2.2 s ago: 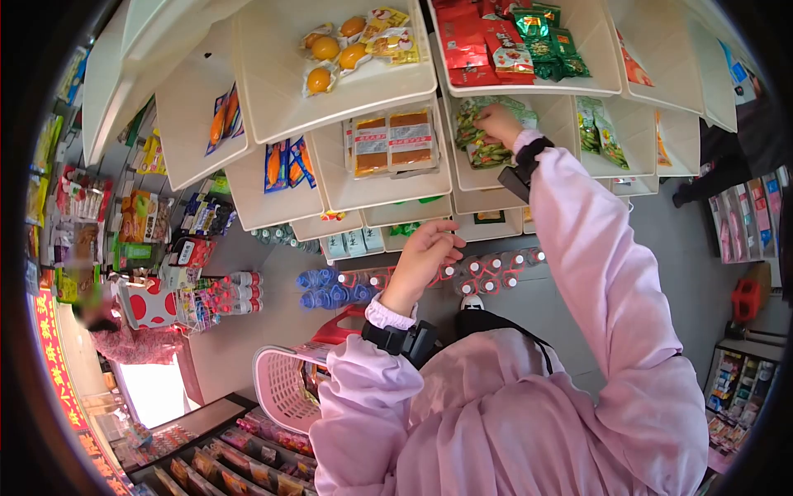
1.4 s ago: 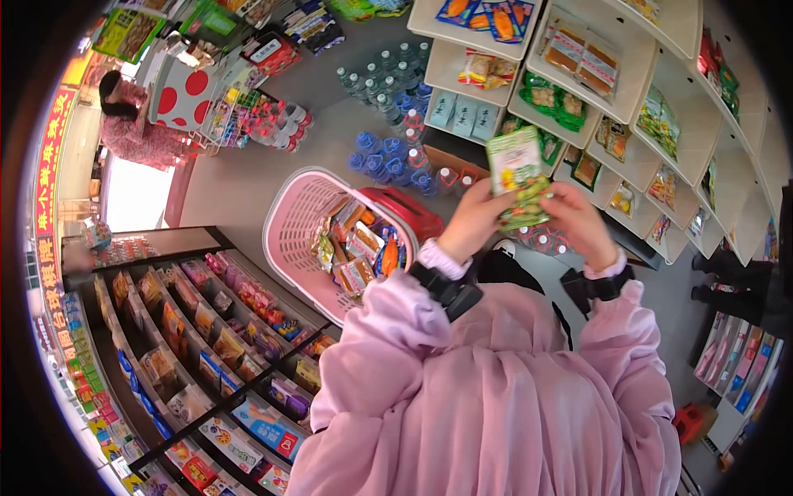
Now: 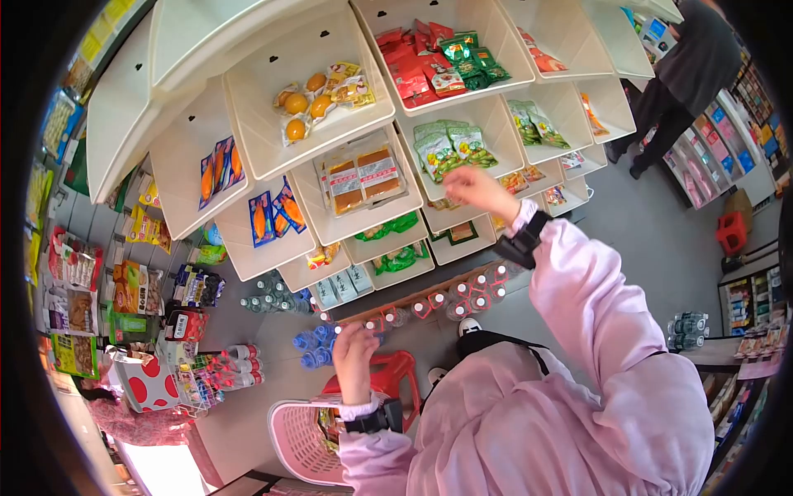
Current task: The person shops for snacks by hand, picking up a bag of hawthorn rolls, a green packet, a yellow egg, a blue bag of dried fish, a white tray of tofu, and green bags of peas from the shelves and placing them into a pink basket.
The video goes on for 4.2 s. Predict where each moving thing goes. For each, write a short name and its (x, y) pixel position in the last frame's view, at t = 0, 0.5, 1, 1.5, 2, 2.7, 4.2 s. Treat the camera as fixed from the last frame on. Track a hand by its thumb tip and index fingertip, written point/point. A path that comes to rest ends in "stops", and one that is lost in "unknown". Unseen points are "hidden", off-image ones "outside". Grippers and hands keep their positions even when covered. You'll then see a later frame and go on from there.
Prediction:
green bag of peas: (470, 145) (466, 141) (455, 141) (455, 205) (355, 398) (362, 456) hidden
green bag of peas: hidden hidden hidden hidden hidden (452, 166) (469, 143)
left hand: (359, 338)/(357, 326) (442, 234)/(444, 224) (451, 208)/(450, 198) (438, 250)/(442, 240) (358, 411)/(358, 397) (378, 467)/(376, 461) (462, 165)/(450, 155)
right hand: (450, 191)/(444, 188) (461, 160)/(463, 152) (445, 160)/(452, 162) (482, 202)/(479, 202) (370, 392)/(374, 390) (375, 455)/(380, 457) (485, 167)/(485, 154)

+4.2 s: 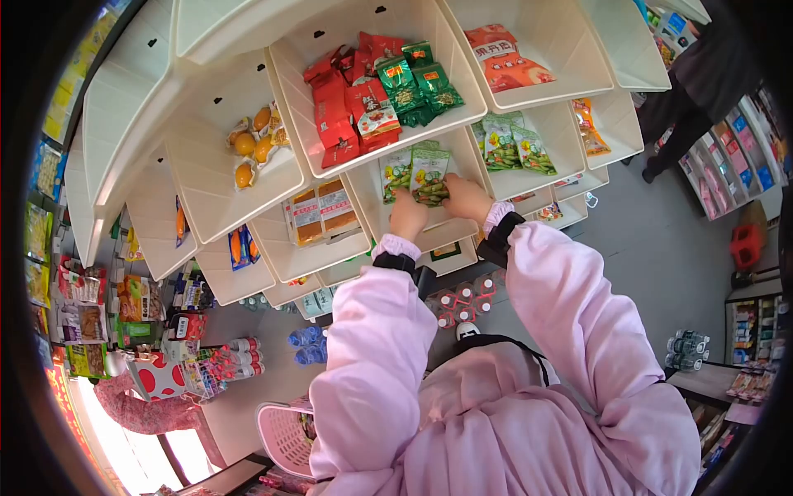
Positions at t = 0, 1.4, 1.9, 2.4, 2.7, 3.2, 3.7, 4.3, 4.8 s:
green bag of peas: (429, 174) (319, 427) (312, 442) (316, 436) hidden hidden hidden hidden hidden
green bag of peas: (532, 149) (532, 149) (532, 149) (532, 149) (532, 149) (532, 149) (525, 141) (499, 207) (381, 296)
left hand: (417, 202)/(407, 188) (329, 445)/(331, 441) (320, 452)/(319, 449) (319, 434)/(313, 426) (330, 397)/(329, 388) (387, 319)/(389, 308) (471, 226)/(476, 218) (492, 216)/(506, 218) (372, 327)/(374, 310)
right hand: (446, 201)/(449, 185) (339, 424)/(341, 423) (339, 446)/(340, 439) (348, 421)/(346, 416) (370, 391)/(367, 387) (438, 310)/(430, 304) (529, 168)/(533, 155) (515, 225)/(514, 215) (394, 329)/(390, 310)

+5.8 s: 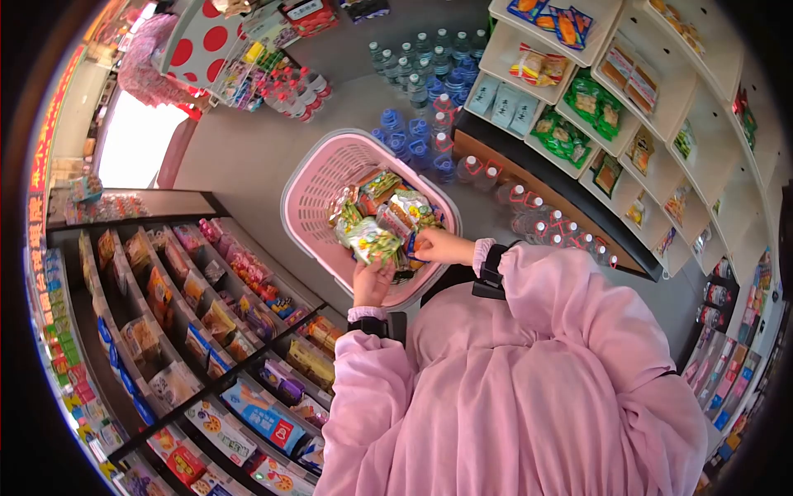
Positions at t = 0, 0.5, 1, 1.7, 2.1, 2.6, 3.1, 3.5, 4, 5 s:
green bag of peas: (373, 242) (359, 212) (381, 187) hidden hidden hidden hidden hidden hidden hidden
green bag of peas: (721, 195) (721, 195) (721, 195) (727, 195) (725, 193) (728, 192) (723, 216) (602, 191) (406, 224) (471, 212)
left hand: (379, 259)/(376, 251) (371, 229)/(366, 223) (363, 189)/(368, 188) (692, 188)/(690, 184) (704, 209)/(702, 207) (693, 205)/(691, 203) (699, 221)/(694, 224) (584, 212)/(586, 204) (403, 246)/(405, 238) (525, 208)/(525, 197)
right hand: (418, 254)/(419, 245) (528, 235)/(521, 230) (583, 227)/(577, 220) (724, 204)/(725, 201) (722, 198)/(721, 196) (724, 196)/(724, 197) (719, 241)/(716, 231) (606, 219)/(599, 209) (425, 235)/(419, 225) (602, 234)/(593, 227)

